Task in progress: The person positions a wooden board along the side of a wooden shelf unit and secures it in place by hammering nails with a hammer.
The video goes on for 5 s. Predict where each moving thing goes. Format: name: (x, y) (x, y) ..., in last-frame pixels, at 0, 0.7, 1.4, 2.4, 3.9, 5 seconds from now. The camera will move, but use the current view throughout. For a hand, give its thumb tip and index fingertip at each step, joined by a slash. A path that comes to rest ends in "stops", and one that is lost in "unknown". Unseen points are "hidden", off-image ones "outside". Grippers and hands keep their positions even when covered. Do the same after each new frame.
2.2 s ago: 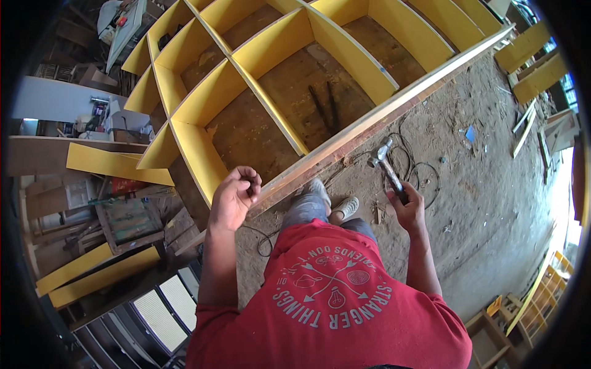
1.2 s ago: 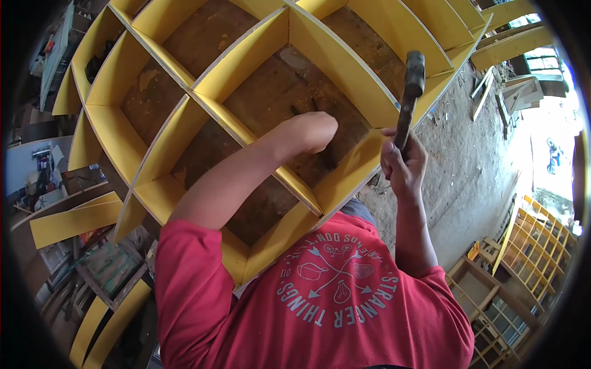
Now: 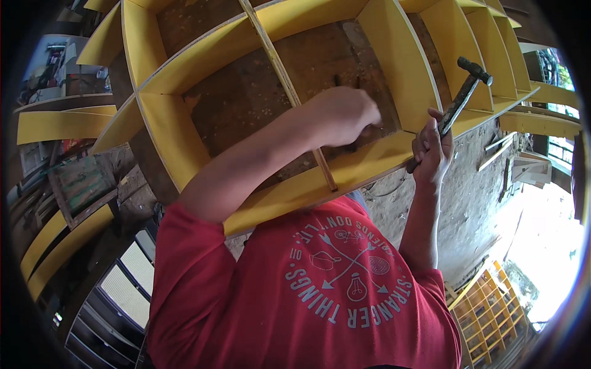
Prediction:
hammer: (459, 103) (453, 105) (381, 208) (366, 217) (365, 209) (387, 213)
left hand: (360, 126)/(367, 125) (313, 185)/(311, 179) (334, 199)/(334, 198) (328, 181)/(330, 182) (328, 181)/(328, 180) (312, 160)/(328, 155)
right hand: (433, 120)/(429, 111) (431, 120)/(427, 111) (401, 216)/(404, 201) (389, 223)/(381, 206) (394, 215)/(381, 206) (374, 229)/(366, 223)

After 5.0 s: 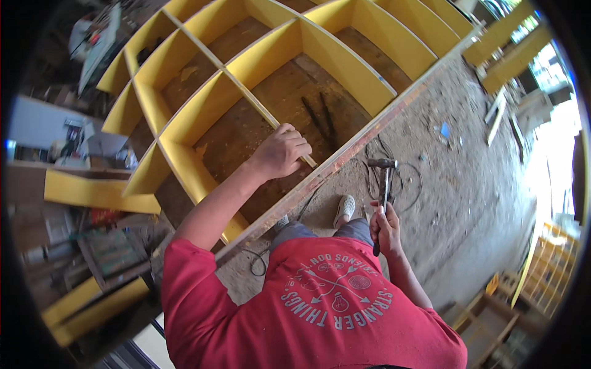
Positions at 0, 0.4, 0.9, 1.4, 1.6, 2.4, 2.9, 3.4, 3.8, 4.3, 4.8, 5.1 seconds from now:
hammer: (385, 189) (354, 197) (339, 199) (344, 226) (321, 228) (328, 232) (314, 217) (322, 232) (320, 219) (337, 230) (330, 216) (343, 222)
left hand: (298, 160)/(308, 151) (312, 166)/(311, 159) (312, 158)/(313, 160) (316, 162)/(314, 161) (315, 162)/(313, 161) (307, 158)/(315, 158) (310, 160)/(313, 158) (309, 158)/(313, 157) (308, 161)/(315, 158) (311, 178)/(336, 148) (299, 186)/(305, 145) (310, 180)/(324, 157)
right hand: (379, 208)/(371, 207) (339, 222)/(344, 220) (330, 222)/(341, 220) (336, 234)/(325, 231) (322, 234)/(306, 231) (321, 234)/(308, 229) (303, 220)/(290, 220) (315, 226)/(302, 226) (308, 222)/(296, 221) (328, 245)/(337, 243) (340, 234)/(344, 222) (346, 244)/(354, 233)

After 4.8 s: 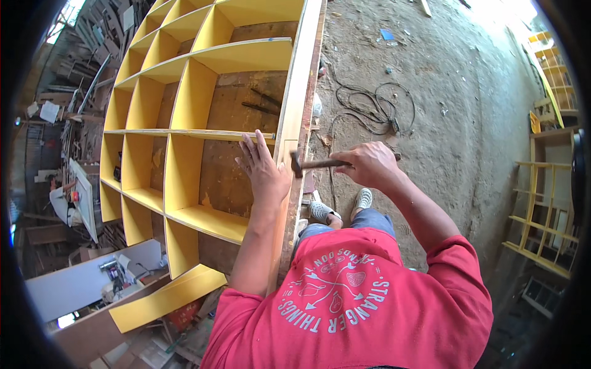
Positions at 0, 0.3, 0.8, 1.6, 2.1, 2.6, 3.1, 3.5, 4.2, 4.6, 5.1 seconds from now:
hammer: (320, 164) (337, 162) (330, 150) (305, 163) (302, 162) (332, 141) (340, 117) (332, 95) (308, 104) (302, 115) (302, 121)
left hand: (281, 163)/(255, 130) (285, 152)/(275, 126) (286, 143)/(286, 145) (284, 134)/(285, 135) unknown
right hand: (341, 171)/(337, 160) (354, 176)/(356, 163) (334, 165)/(325, 173) (305, 178)/(296, 185) (299, 177)/(293, 184) (318, 158)/(318, 165) (336, 139)/(343, 140) (331, 111)/(339, 114) (313, 110)/(325, 115) (315, 118)/(324, 129) (321, 126)/(322, 114)

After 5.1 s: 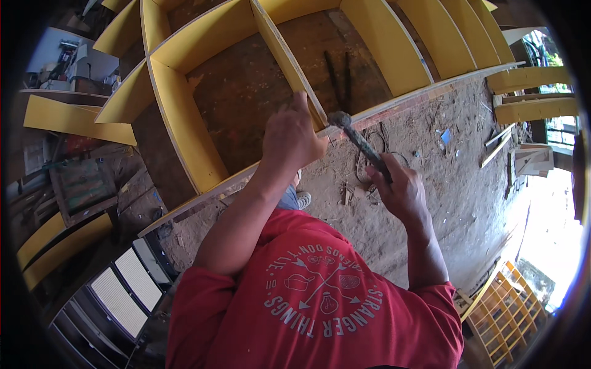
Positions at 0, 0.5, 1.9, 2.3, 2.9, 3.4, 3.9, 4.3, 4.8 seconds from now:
hammer: (362, 146) (359, 147) (318, 172) (319, 196) (317, 190) (304, 155) (324, 210) (299, 156) (333, 192)
left hand: (324, 135)/(305, 106) (323, 132)/(316, 89) (332, 95)/(301, 54) (330, 94)/(300, 55) (326, 92)/(300, 55) unknown
right hand: (370, 172)/(380, 163) (369, 172)/(382, 162) (300, 178)/(286, 169) (307, 194)/(295, 183) (302, 189)/(289, 180) (286, 162)/(279, 159) (316, 194)/(301, 188) (282, 166)/(276, 164) (304, 175)/(295, 173)

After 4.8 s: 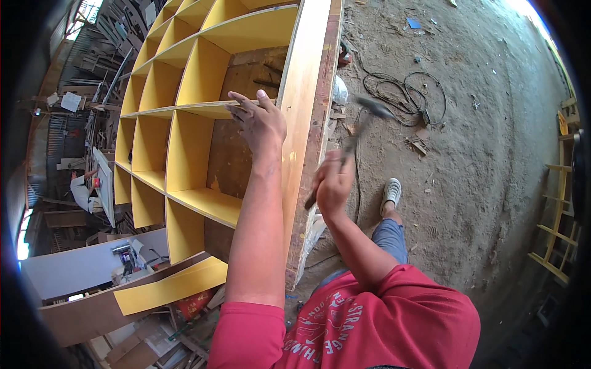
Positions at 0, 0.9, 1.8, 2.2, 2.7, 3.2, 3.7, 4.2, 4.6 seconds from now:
hammer: (353, 139) (319, 136) (358, 104) (392, 83) (386, 66) (370, 56) (378, 47) (362, 47) (352, 82)
left hand: (260, 91)/(228, 95) (259, 93)/(229, 98) (285, 104)/(240, 84) (267, 80)/(263, 80) (280, 86)/(275, 84) (268, 78)/(269, 80) (281, 100)/(281, 103) (278, 92)/(278, 92) (233, 99)/(230, 99)
right hand: (317, 153)/(313, 160) (306, 162)/(308, 165) (358, 128)/(366, 131) (398, 103)/(403, 106) (395, 78)/(402, 79) (377, 60)/(384, 59) (392, 47)/(396, 46) (381, 44)/(379, 41) (367, 69)/(359, 70)

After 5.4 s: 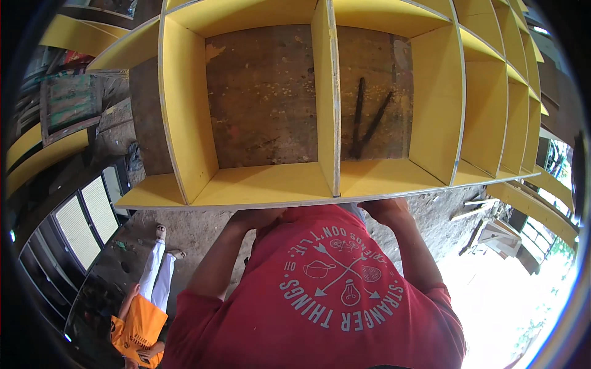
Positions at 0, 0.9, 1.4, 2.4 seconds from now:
hammer: hidden (360, 201) (352, 204) (339, 199)
left hand: (286, 207)/(285, 207) (317, 186)/(317, 184) (314, 164)/(313, 162) (310, 166)/(308, 159)
right hand: (361, 205)/(365, 190) (374, 217)/(374, 204) (370, 219)/(372, 208) (359, 214)/(355, 202)

